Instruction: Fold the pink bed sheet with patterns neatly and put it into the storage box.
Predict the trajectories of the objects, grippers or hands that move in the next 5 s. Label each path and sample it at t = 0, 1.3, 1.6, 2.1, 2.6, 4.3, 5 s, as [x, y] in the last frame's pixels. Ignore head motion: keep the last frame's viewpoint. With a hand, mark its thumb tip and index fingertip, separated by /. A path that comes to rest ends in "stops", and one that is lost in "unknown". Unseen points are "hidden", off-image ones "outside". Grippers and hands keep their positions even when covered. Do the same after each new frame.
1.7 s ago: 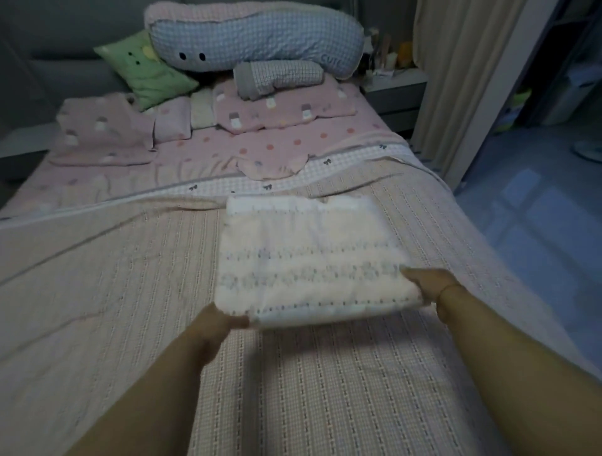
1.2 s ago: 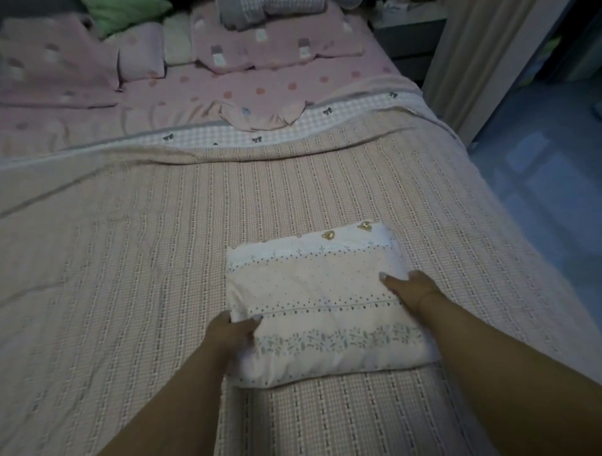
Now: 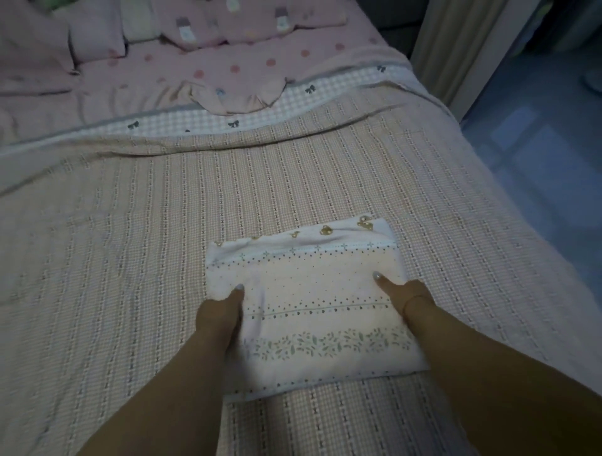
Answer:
folded pink patterned bed sheet: [310, 308] outside outside outside outside outside outside

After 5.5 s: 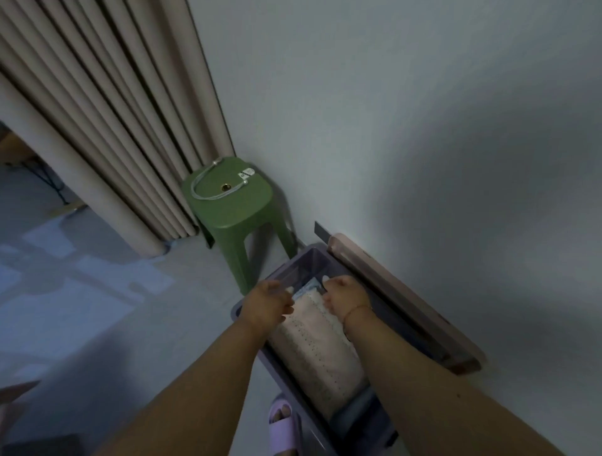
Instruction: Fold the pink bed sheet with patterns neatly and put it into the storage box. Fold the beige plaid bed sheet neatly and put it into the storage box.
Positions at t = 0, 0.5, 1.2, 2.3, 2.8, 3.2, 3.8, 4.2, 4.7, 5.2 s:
left hand: [289, 294]/[282, 287] [155, 351]/[154, 341] unknown
right hand: [322, 277]/[322, 289] [209, 284]/[213, 294] unknown

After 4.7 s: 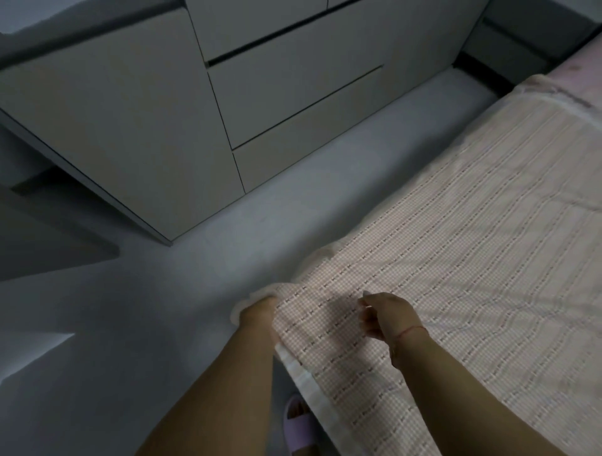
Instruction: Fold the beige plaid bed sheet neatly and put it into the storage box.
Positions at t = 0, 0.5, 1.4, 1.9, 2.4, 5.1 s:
beige plaid bed sheet: [499, 282] [529, 265] outside outside outside hidden
left hand: [275, 297]/[276, 305] [335, 226]/[344, 229] [378, 94]/[407, 129] outside unknown
right hand: [362, 295]/[359, 306] [355, 242]/[353, 253] [411, 234]/[406, 226] outside/[539, 154] outside unknown

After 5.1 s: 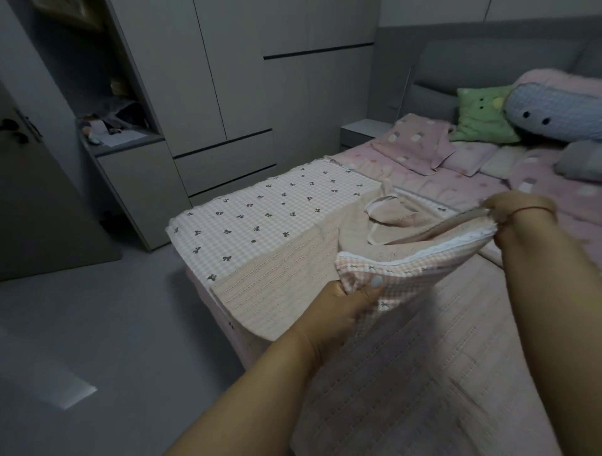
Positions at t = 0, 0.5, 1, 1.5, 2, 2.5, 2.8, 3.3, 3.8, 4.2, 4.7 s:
beige plaid bed sheet: [404, 320] [512, 431] [581, 427] outside outside outside outside outside hidden hidden hidden
left hand: [389, 278]/[394, 293] [445, 388]/[436, 371] [525, 420]/[501, 418] outside outside unknown

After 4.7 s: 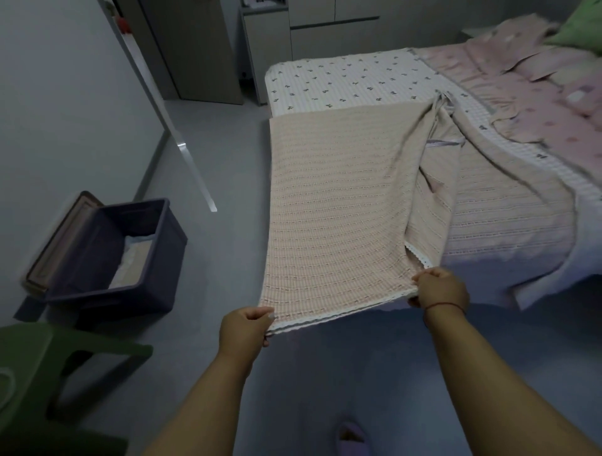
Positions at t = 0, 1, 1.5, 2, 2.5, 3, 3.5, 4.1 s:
beige plaid bed sheet: [381, 202] [372, 198] [372, 198] [372, 198] [372, 198] [471, 134] [461, 146] [468, 145]
left hand: [272, 315]/[273, 312] [334, 236]/[340, 233] [423, 170]/[428, 171] [505, 138]/[510, 139] [540, 133]/[542, 137] [555, 150]/[547, 162] [528, 161]/[520, 175] [555, 188]/[558, 196]
right hand: [423, 280]/[411, 278] [454, 243]/[448, 251] [518, 200]/[513, 208] [585, 174]/[584, 177] outside/[598, 183] [573, 186]/[581, 195] [587, 200]/[593, 209] outside

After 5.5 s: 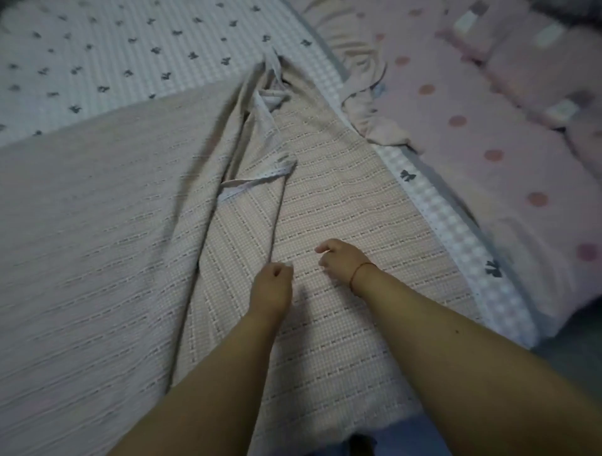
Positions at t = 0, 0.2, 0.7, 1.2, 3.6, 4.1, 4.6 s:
beige plaid bed sheet: [202, 254] [178, 259] [179, 255] [188, 263] [228, 314] [205, 312] [205, 312]
left hand: [291, 264]/[293, 275] [233, 291]/[206, 300] [285, 323]/[294, 320] [288, 342]/[277, 353] outside/[469, 452] outside outside
right hand: [323, 257]/[314, 253] [294, 274]/[291, 282] [322, 234]/[325, 245] [271, 273]/[271, 277] [529, 390]/[527, 369] [417, 433]/[420, 431] outside

